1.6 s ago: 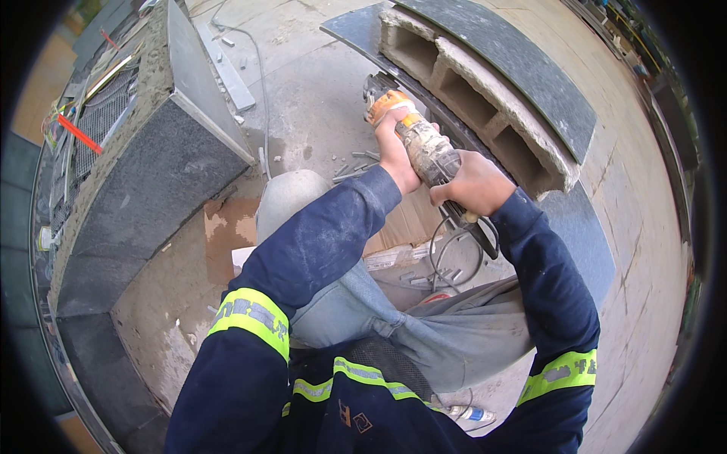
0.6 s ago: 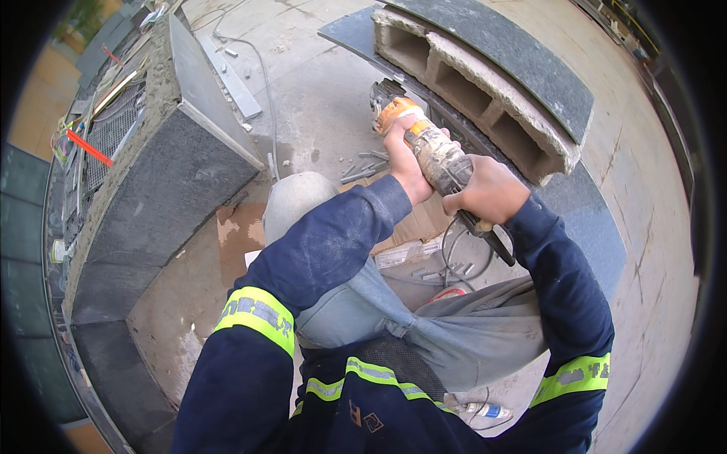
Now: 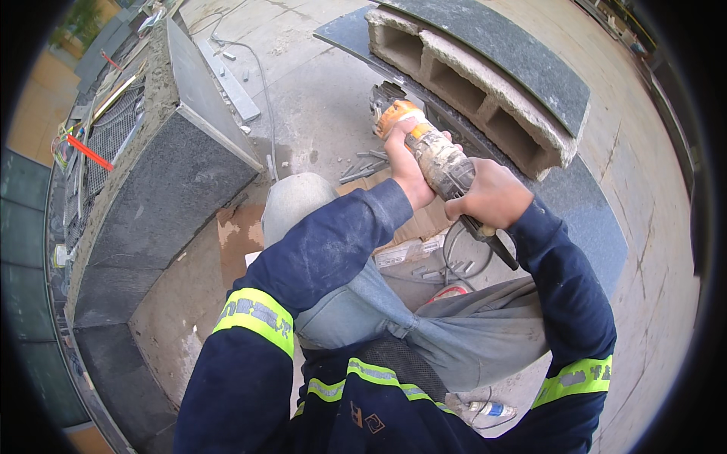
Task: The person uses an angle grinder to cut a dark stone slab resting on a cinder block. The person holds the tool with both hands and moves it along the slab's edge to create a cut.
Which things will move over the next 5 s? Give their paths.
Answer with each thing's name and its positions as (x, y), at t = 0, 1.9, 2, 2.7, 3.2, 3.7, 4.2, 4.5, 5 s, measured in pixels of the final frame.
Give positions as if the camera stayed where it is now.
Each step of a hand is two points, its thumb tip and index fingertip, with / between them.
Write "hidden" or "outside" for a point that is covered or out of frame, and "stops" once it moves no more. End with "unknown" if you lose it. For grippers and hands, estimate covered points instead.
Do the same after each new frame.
orange and gray angle grinder: (432, 152) (413, 137) (414, 138) (429, 149) (429, 149) (421, 140) (413, 133) (415, 134) (424, 144)
left hand: (410, 118)/(430, 125) (392, 105)/(416, 116) (392, 105)/(418, 116) (403, 114)/(431, 128) (407, 116)/(430, 127) (397, 108)/(425, 120) (393, 101)/(416, 112) (393, 102)/(419, 113) (401, 110)/(426, 121)
right hand: (451, 211)/(469, 191) (430, 188)/(451, 174) (431, 189)/(451, 175) (446, 206)/(462, 192) (448, 208)/(463, 193) (437, 194)/(457, 180) (431, 182)/(449, 171) (432, 185)/(450, 173) (443, 198)/(459, 187)

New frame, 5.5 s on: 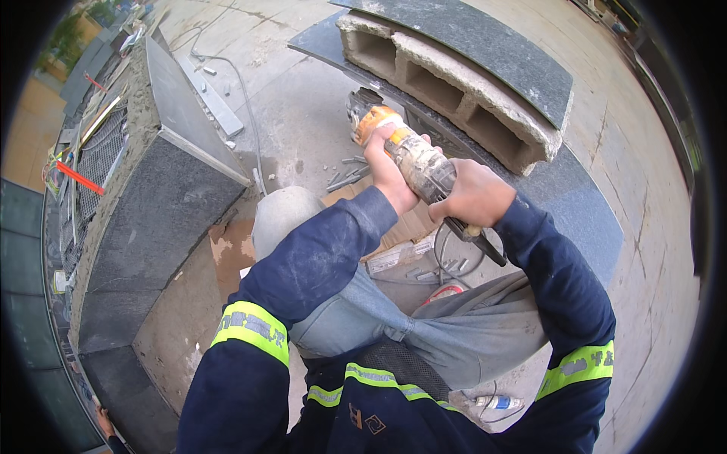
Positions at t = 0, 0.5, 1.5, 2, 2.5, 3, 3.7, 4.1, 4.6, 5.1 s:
orange and gray angle grinder: (413, 155) (413, 158) (398, 140) (404, 145) (414, 155) (420, 160) (413, 154) (403, 146) (402, 144) (409, 149)
left hand: (387, 124)/(414, 131) (389, 124)/(415, 132) (375, 110)/(398, 117) (379, 116)/(407, 124) (386, 122)/(415, 131) (393, 127)/(421, 135) (386, 122)/(414, 130) (379, 116)/(405, 122) (380, 115)/(404, 121) (383, 117)/(411, 126)
right hand: (435, 213)/(450, 197) (437, 216)/(452, 198) (419, 191)/(437, 177) (425, 200)/(444, 182) (436, 211)/(451, 194) (443, 220)/(458, 198) (437, 210)/(452, 192) (427, 199)/(445, 182) (424, 197)/(442, 180) (431, 204)/(447, 187)

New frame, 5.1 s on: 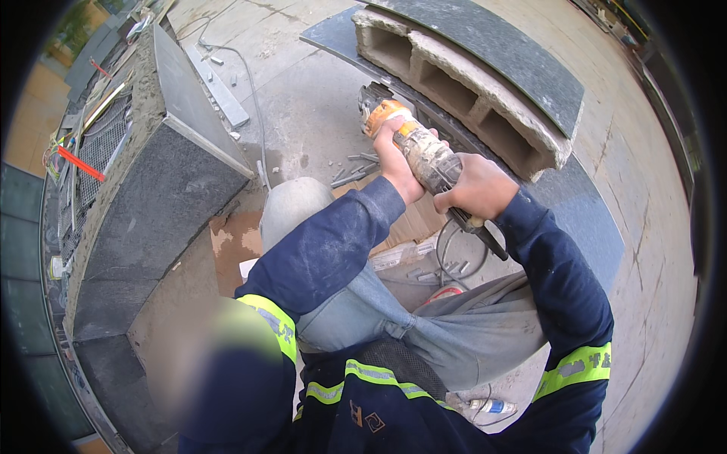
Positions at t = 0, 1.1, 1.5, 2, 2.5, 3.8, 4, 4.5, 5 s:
orange and gray angle grinder: (420, 149) (432, 165) (426, 157) (416, 146) (417, 147) (431, 167) (432, 162) (419, 150) (422, 151)
left hand: (396, 115)/(423, 126) (408, 129)/(435, 138) (402, 124)/(427, 133) (394, 114)/(417, 123) (394, 115)/(418, 124) (410, 131)/(433, 138) (408, 127)/(430, 135) (397, 117)/(420, 126) (399, 119)/(424, 127)
right hand: (440, 205)/(456, 189) (452, 225)/(467, 205) (446, 216)/(464, 197) (435, 201)/(454, 183) (436, 203)/(454, 185) (451, 227)/(469, 204) (450, 221)/(468, 200) (439, 207)/(457, 190) (440, 208)/(459, 189)

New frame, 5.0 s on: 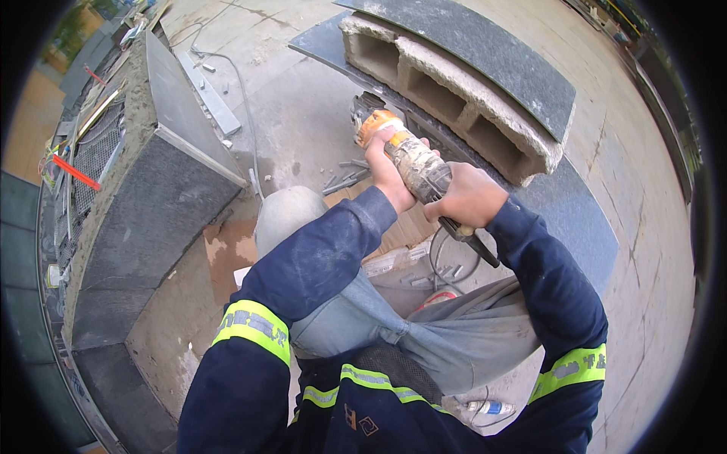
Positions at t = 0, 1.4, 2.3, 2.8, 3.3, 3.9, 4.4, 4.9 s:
orange and gray angle grinder: (411, 158) (425, 171) (413, 159) (424, 170) (429, 178) (424, 173) (416, 161) (419, 163)
left hand: (388, 126)/(413, 133) (399, 138)/(425, 146) (391, 127)/(415, 135) (398, 137)/(424, 145) (401, 142)/(433, 153) (399, 139)/(427, 148) (394, 130)/(419, 138) (394, 130)/(421, 140)
right hand: (430, 215)/(450, 195) (442, 232)/(459, 210) (433, 215)/(450, 196) (442, 229)/(459, 209) (449, 239)/(463, 219) (445, 234)/(462, 213) (436, 218)/(455, 201) (438, 220)/(457, 204)

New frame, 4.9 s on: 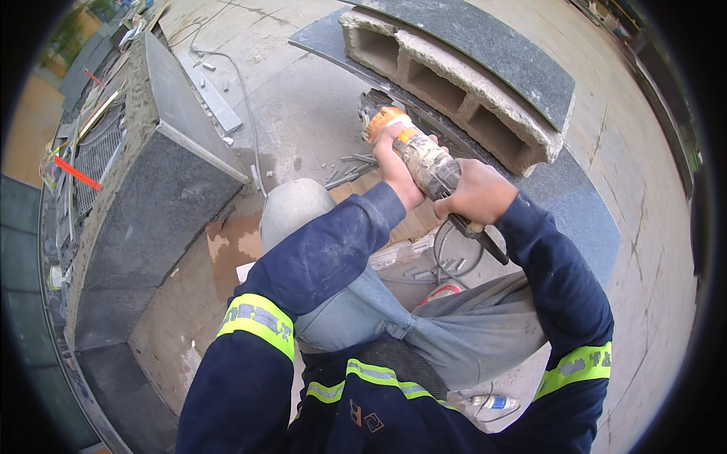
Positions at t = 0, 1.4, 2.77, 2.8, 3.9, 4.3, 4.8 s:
orange and gray angle grinder: (419, 154) (429, 170) (424, 164) (424, 165) (439, 177) (432, 170) (423, 160)
left hand: (394, 122)/(421, 132) (405, 135)/(433, 145) (398, 131)/(426, 142) (398, 132)/(426, 142) (412, 142)/(441, 154) (406, 136)/(435, 148) (399, 128)/(424, 137)
right hand: (440, 210)/(458, 195) (455, 231)/(469, 209) (444, 223)/(463, 205) (445, 224)/(463, 206) (458, 239)/(475, 217) (457, 232)/(469, 210) (444, 217)/(461, 199)

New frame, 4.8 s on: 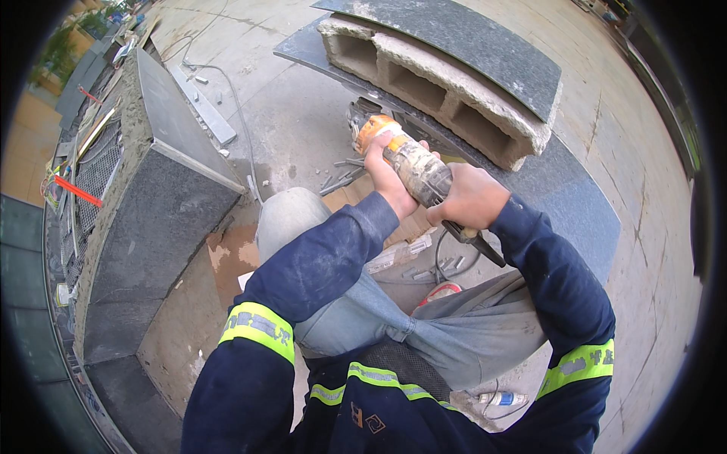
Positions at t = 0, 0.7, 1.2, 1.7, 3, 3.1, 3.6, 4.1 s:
orange and gray angle grinder: (411, 161) (414, 163) (423, 173) (430, 180) (412, 166) (405, 167) (424, 178) (429, 181)
left hand: (385, 131)/(412, 138) (388, 133)/(416, 141) (395, 141)/(427, 150) (402, 147)/(431, 156) (382, 134)/(407, 144) (381, 137)/(408, 147) (397, 142)/(428, 154) (401, 146)/(435, 159)
right hand: (434, 217)/(452, 198) (437, 220)/(454, 203) (446, 234)/(462, 214) (450, 241)/(467, 216) (429, 226)/(444, 206) (427, 228)/(444, 206) (443, 239)/(465, 209) (450, 242)/(470, 215)

